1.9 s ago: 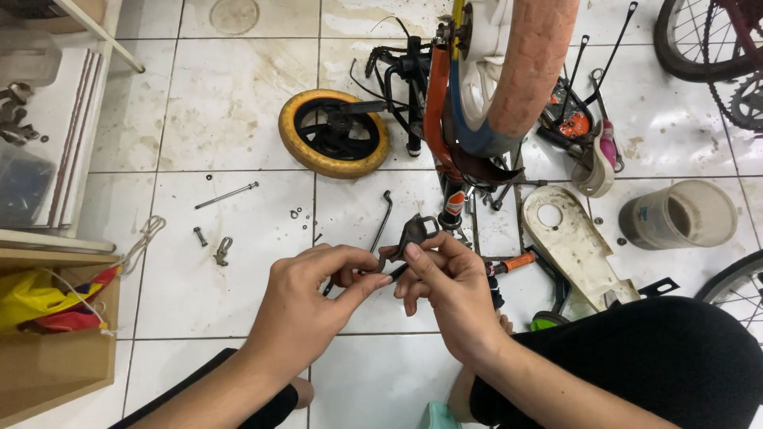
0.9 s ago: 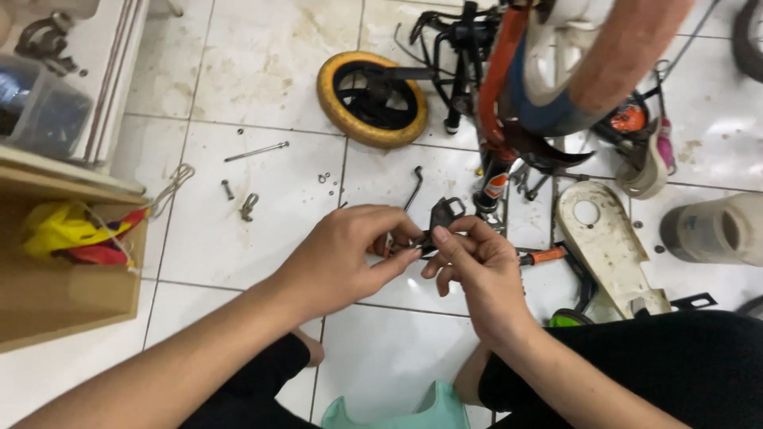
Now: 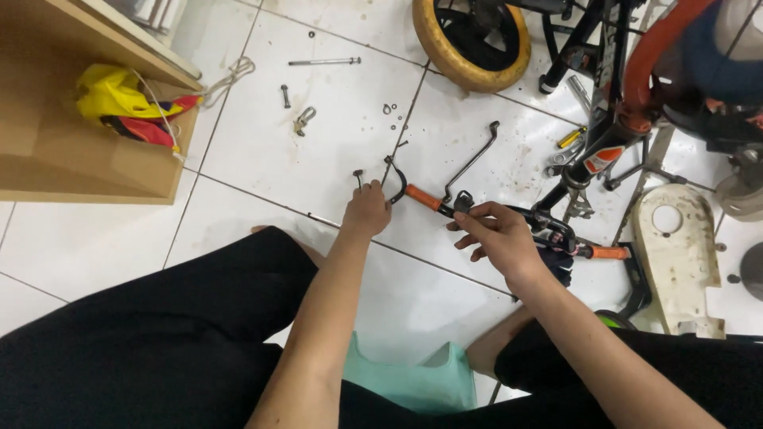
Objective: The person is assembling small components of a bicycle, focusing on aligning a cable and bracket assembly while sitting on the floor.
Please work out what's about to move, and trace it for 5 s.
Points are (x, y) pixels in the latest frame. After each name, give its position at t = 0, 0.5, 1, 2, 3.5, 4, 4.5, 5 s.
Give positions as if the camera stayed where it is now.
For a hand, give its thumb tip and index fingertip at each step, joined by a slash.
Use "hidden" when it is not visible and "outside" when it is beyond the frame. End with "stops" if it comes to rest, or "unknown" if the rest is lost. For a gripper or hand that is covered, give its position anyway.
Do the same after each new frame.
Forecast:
black metal bracket with slot: (463, 204) (451, 197) (449, 191) (617, 160) (583, 175) (611, 199) (601, 197) (590, 188)
black brake caliper arm with pad: (361, 186) (352, 185) (353, 212) (532, 233) (547, 217) (557, 192) (555, 185) (537, 191)
black brake caliper arm with pad: (401, 181) (401, 181) (385, 193) (561, 189) (543, 214) (552, 230) (548, 226) (546, 223)
left hand: (384, 203)/(377, 197) (379, 202)/(372, 192) (388, 216)/(381, 218) (517, 205)/(515, 229) (532, 223)/(520, 225) (530, 232)/(512, 233) (522, 223)/(510, 227) (515, 224)/(508, 229)
right hand: (454, 215)/(461, 218) (443, 208)/(453, 212) (446, 202)/(452, 206) (639, 183)/(636, 149) (579, 215)/(586, 190) (608, 223)/(631, 154) (598, 219)/(614, 150) (590, 219)/(606, 145)

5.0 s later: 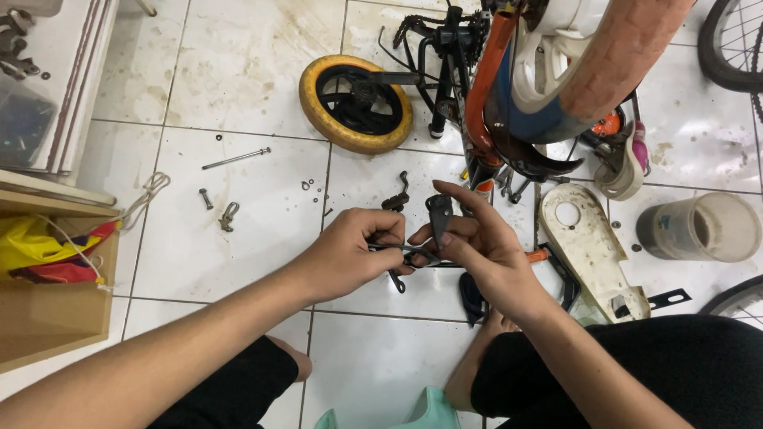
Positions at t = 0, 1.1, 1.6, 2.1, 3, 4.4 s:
black metal bracket with slot: (439, 217) (458, 213) (492, 201) (511, 202) (459, 230) (470, 229)
black brake caliper arm with pad: (395, 232) (398, 222) (403, 187) (415, 223) (403, 247) (395, 268)
black brake caliper arm with pad: (423, 250) (446, 230) (463, 205) (471, 208) (437, 245) (431, 248)
left hand: (395, 259)/(387, 266) (394, 239)/(372, 218) (390, 219)/(376, 219) (406, 218)/(387, 206) (420, 265)/(393, 228) (381, 282)/(392, 250)
right hand: (445, 240)/(440, 184) (460, 209)/(454, 197) (468, 214)/(486, 183) (481, 209)/(496, 190) (442, 247)/(441, 226) (444, 243)/(452, 225)

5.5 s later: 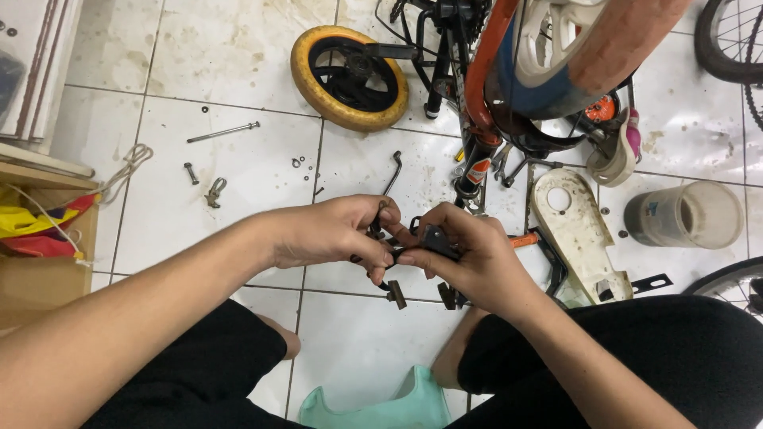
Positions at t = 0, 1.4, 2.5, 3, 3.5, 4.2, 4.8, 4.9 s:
black metal bracket with slot: (434, 238) (481, 206) (487, 199) (475, 202) (475, 202) (491, 203) (509, 197) (512, 195)
black brake caliper arm with pad: (384, 274) (383, 239) (384, 223) (384, 225) (382, 223) (398, 223) (417, 222) (419, 221)
black brake caliper arm with pad: (417, 255) (435, 206) (434, 196) (434, 214) (431, 209) (439, 204) (451, 200) (454, 198)
small metal bolt: hidden hidden hidden hidden hidden (377, 187) (369, 155) (374, 157)
left hand: (383, 264)/(391, 237) (422, 211)/(402, 204) (409, 195)/(394, 189) (417, 213)/(422, 197) (414, 208)/(393, 205) (410, 218)/(385, 184) (366, 160)/(375, 165) (374, 154)/(384, 167)
right hand: (407, 258)/(421, 240) (445, 198)/(466, 205) (458, 200)/(474, 199) (451, 200)/(455, 199) (444, 208)/(460, 205) (447, 207)/(474, 200) (464, 203)/(492, 194) (465, 202)/(493, 194)

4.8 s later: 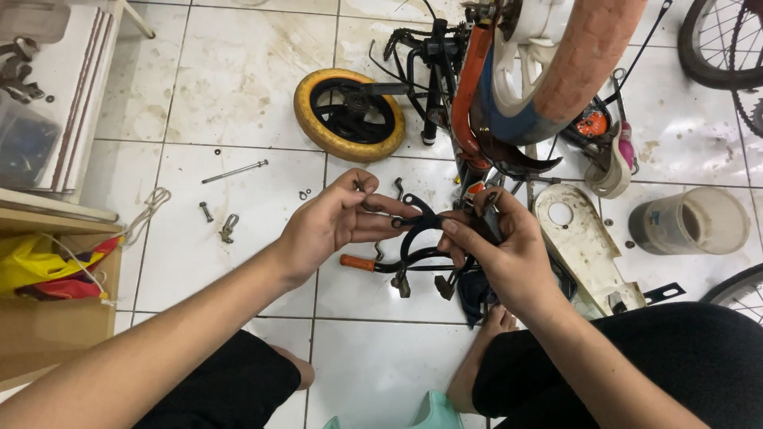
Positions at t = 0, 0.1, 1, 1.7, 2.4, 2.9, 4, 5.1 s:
black metal bracket with slot: (490, 216) (492, 214) (502, 214) (496, 215) (493, 218) (492, 219) (518, 236) (501, 244)
black brake caliper arm with pad: (407, 244) (408, 243) (418, 244) (414, 244) (411, 244) (410, 240) (426, 229) (417, 232)
black brake caliper arm with pad: (438, 222) (440, 220) (448, 223) (444, 224) (442, 224) (440, 221) (461, 219) (449, 224)
small metal bolt: (359, 186) (364, 188) (405, 206) (406, 206) (399, 207) (400, 208) (409, 209) (410, 204)
left hand: (356, 191)/(366, 194) (363, 185)/(374, 196) (399, 209)/(404, 206) (402, 209)/(414, 211) (395, 199)/(405, 200) (397, 199)/(405, 195) (397, 203)/(407, 203) (405, 201)/(401, 175)
right hand: (449, 224)/(474, 215) (450, 223)/(475, 214) (458, 224)/(480, 212) (454, 227)/(477, 215) (454, 226)/(475, 215) (454, 226)/(476, 216) (474, 222)/(508, 228) (455, 230)/(487, 241)

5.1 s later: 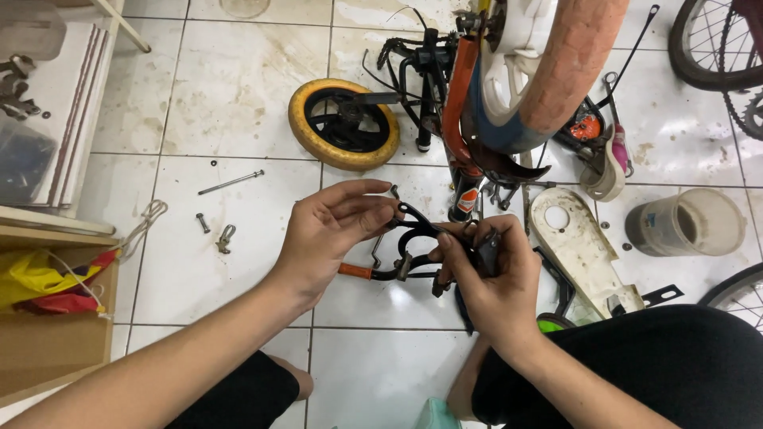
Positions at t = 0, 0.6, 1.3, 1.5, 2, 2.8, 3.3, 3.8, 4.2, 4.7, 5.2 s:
black metal bracket with slot: (486, 251) (473, 252) (458, 242) (458, 240) (459, 243) (454, 245) (453, 246) (449, 247) (447, 248) (433, 254) (432, 253)
black brake caliper arm with pad: (404, 241) (397, 246) (389, 262) (389, 260) (392, 260) (386, 253) (384, 253) (381, 254) (380, 256) (370, 268) (370, 266)
black brake caliper arm with pad: (435, 232) (426, 236) (418, 246) (419, 244) (419, 244) (416, 240) (415, 239) (413, 241) (411, 243) (399, 251) (399, 250)
small metal bolt: (397, 213) hidden hidden hidden (384, 226) (383, 222) (383, 217) (383, 218) (382, 219) hidden hidden
left hand: (391, 210)/(388, 184) (390, 212)/(393, 208) (382, 222)/(391, 210) (385, 226)/(391, 216) (390, 247)/(388, 217) (391, 238)/(389, 215) (389, 233)/(387, 212) (388, 236)/(387, 217) (385, 234)/(382, 220) (374, 241)/(370, 227) (372, 240)/(369, 228)
right hand: (441, 238)/(472, 248) (431, 238)/(458, 247) (425, 250)/(446, 242) (425, 248)/(445, 241) (423, 245)/(443, 238) (423, 241)/(441, 240) (420, 240)/(439, 241) (420, 243)/(438, 245) (417, 241)/(435, 243) (404, 250)/(420, 248) (405, 250)/(422, 250)

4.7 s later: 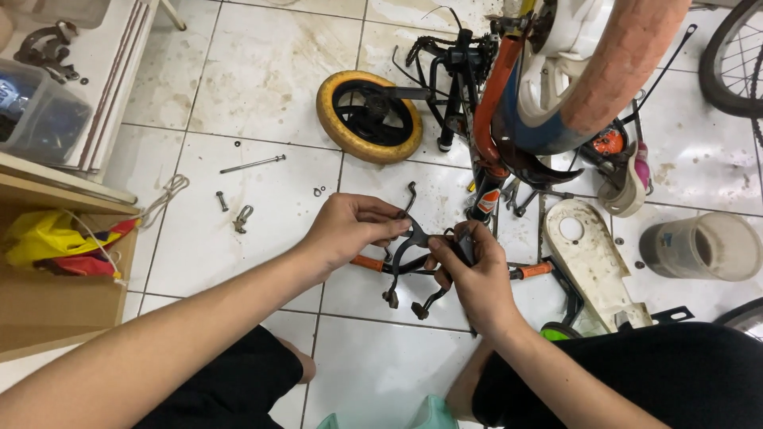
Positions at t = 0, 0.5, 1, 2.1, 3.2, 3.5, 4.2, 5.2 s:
black metal bracket with slot: (463, 248) (462, 247) (464, 249) (461, 248) (449, 231) (453, 227) (518, 213) (522, 210)
black brake caliper arm with pad: (398, 256) (398, 254) (400, 254) (403, 253) (395, 240) (396, 239) (399, 192) (410, 195)
black brake caliper arm with pad: (428, 242) (429, 241) (432, 242) (432, 243) (422, 230) (425, 229) (481, 207) (478, 204)
small metal bolt: hidden hidden hidden (401, 223) (329, 251) hidden hidden hidden
left hand: (405, 230)/(400, 216) (403, 228)/(400, 217) (403, 227)/(402, 216) (396, 239)/(395, 221) (333, 256)/(333, 249) (356, 184)/(378, 196) (420, 186)/(422, 173) (437, 181)/(431, 171)
right hand: (434, 242)/(450, 241) (435, 242)/(452, 243) (435, 239)/(454, 241) (435, 244)/(451, 243) (428, 232)/(437, 229) (430, 229)/(439, 226) (489, 205)/(505, 207) (503, 196)/(502, 203)

